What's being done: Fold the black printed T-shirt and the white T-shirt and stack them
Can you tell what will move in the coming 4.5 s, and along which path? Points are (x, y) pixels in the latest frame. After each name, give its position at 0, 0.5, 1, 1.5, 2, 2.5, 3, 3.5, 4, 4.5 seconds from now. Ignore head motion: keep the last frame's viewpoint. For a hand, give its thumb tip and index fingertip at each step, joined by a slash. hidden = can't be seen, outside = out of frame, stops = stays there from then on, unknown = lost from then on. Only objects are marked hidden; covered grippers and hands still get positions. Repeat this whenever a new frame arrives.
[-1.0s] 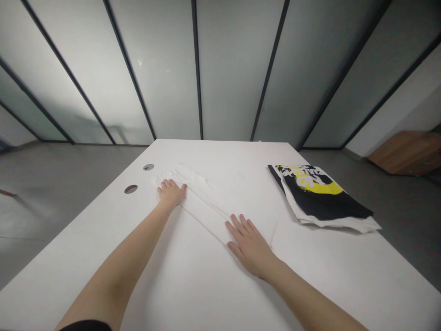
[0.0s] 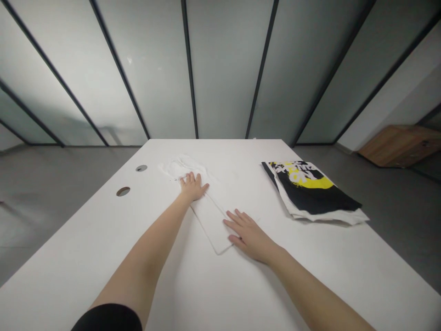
white T-shirt: (207, 200) (206, 196) (207, 203) (208, 216) (212, 215) (218, 235) (217, 234) (217, 232) (219, 229) (218, 233)
left hand: (207, 184)/(198, 174) (205, 180)/(199, 170) (210, 191)/(207, 178) (212, 190)/(205, 180) (217, 182)/(205, 175) (235, 216)/(230, 196) (212, 205)/(210, 195) (218, 216)/(215, 203) (225, 222)/(218, 205) (227, 222)/(220, 205)
right hand: (231, 235)/(223, 222) (234, 232)/(226, 227) (226, 242)/(229, 247) (222, 267)/(222, 276) (234, 237)/(227, 239) (233, 232)/(230, 233) (222, 220)/(215, 207) (221, 188)/(228, 179) (227, 179)/(232, 172) (226, 202)/(231, 191)

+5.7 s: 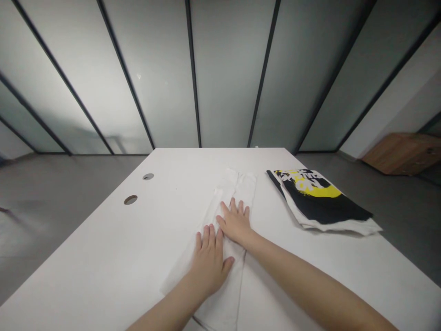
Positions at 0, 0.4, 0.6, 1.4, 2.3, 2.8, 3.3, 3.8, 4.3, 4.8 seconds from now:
white T-shirt: (224, 232) (228, 210) (228, 202) (229, 202) stops
left hand: (229, 257)/(220, 230) (230, 250)/(222, 227) (234, 252)/(227, 229) (224, 256)/(224, 254) (228, 264)/(228, 263) (231, 263)/(229, 261) (232, 263)/(230, 263) (223, 254)/(228, 261) (226, 257)/(229, 251) (232, 268)/(233, 263)
right hand: (218, 216)/(222, 202) (221, 194)/(224, 184) (220, 190)/(221, 180) (228, 199)/(228, 193) (238, 265)/(236, 260) (240, 265)/(239, 265) (240, 262)/(240, 264) (241, 256)/(238, 261) (243, 262)/(239, 264) (245, 265)/(241, 266)

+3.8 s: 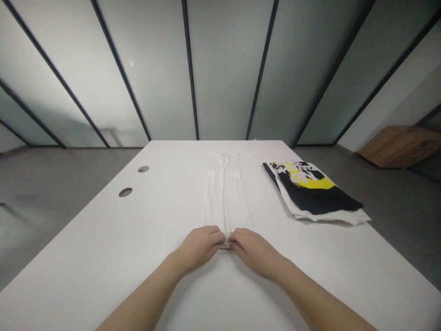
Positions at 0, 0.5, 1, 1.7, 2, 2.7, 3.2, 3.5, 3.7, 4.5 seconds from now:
left hand: (216, 243)/(220, 249) (219, 246)/(222, 241) (225, 256)/(226, 251) (220, 238)/(219, 237) (215, 240)/(218, 241) (221, 242)/(227, 240) (221, 238)/(224, 221) (222, 216)/(223, 205) (226, 205)/(225, 193) (224, 231)/(227, 216)
right hand: (233, 245)/(231, 249) (235, 251)/(231, 252) (237, 253)/(234, 254) (231, 248)/(229, 240) (242, 238)/(229, 237) (233, 252)/(230, 250) (233, 259)/(229, 252) (227, 264)/(221, 249) (227, 273)/(219, 252) (227, 277)/(220, 268)

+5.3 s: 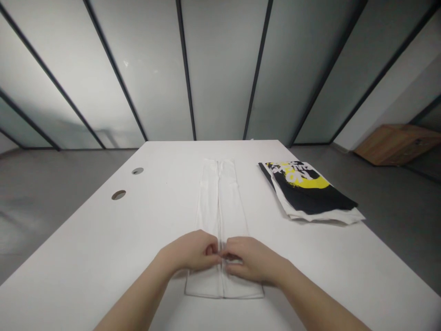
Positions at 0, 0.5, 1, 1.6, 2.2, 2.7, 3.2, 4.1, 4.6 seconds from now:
white T-shirt: (220, 213) (220, 217) (220, 236) (219, 257) (218, 272) (219, 279) (219, 280) (217, 276) (216, 273)
left hand: (217, 257)/(215, 255) (224, 240)/(222, 216) (217, 225)/(214, 226) (212, 222)/(216, 222) (208, 223)/(212, 224) (197, 216)/(198, 207) (200, 219)/(203, 215) (190, 199)/(197, 203) (204, 218)/(200, 210)
right hand: (228, 266)/(221, 259) (227, 272)/(220, 232) (229, 240)/(227, 243) (230, 237)/(224, 231) (231, 236)/(225, 230) (245, 220)/(244, 210) (244, 224)/(244, 222) (252, 206)/(244, 208) (238, 223)/(242, 217)

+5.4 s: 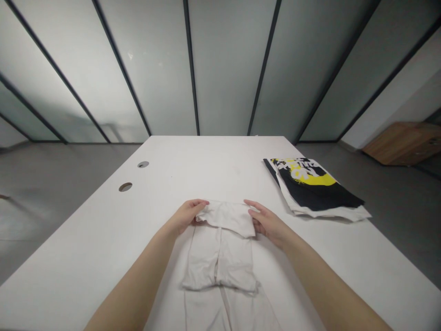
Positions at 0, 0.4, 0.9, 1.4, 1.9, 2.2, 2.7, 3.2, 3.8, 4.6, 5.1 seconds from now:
white T-shirt: (220, 263) (221, 263) (220, 262) (224, 223) (223, 200) (224, 204) (224, 210) (223, 188) (224, 200) (225, 199) (226, 205)
left hand: (208, 205)/(209, 205) (206, 207)/(208, 201) (210, 203)/(211, 199) (204, 160)/(202, 153) (202, 191)/(204, 182) (206, 200)/(203, 190) (208, 221)/(205, 209) (206, 190)/(201, 184) (202, 205)/(200, 198) (212, 199)/(210, 193) (212, 207)/(208, 196)
right hand: (246, 214)/(242, 203) (250, 210)/(247, 203) (244, 210)/(242, 200) (240, 161)/(236, 154) (240, 189)/(237, 180) (241, 204)/(239, 193) (244, 222)/(244, 216) (241, 195)/(241, 190) (245, 216)/(242, 208) (245, 204)/(245, 194) (244, 208)/(248, 197)

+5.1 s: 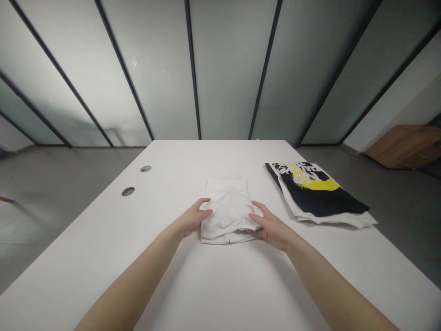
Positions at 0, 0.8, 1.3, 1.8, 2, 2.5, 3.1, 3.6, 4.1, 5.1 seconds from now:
left hand: (214, 213)/(211, 201) (216, 209)/(212, 192) (220, 205)/(219, 201) (211, 208)/(205, 202) (212, 208)/(219, 207) (217, 184)/(221, 185) (216, 215)/(210, 207) (215, 221)/(208, 205) (205, 233)/(205, 217) (201, 245)/(205, 243)
right hand: (246, 214)/(250, 202) (252, 219)/(254, 200) (246, 207)/(245, 199) (248, 206)/(241, 208) (244, 209)/(239, 209) (242, 188)/(238, 185) (246, 214)/(246, 207) (251, 220)/(250, 208) (250, 235)/(249, 213) (248, 240)/(242, 226)

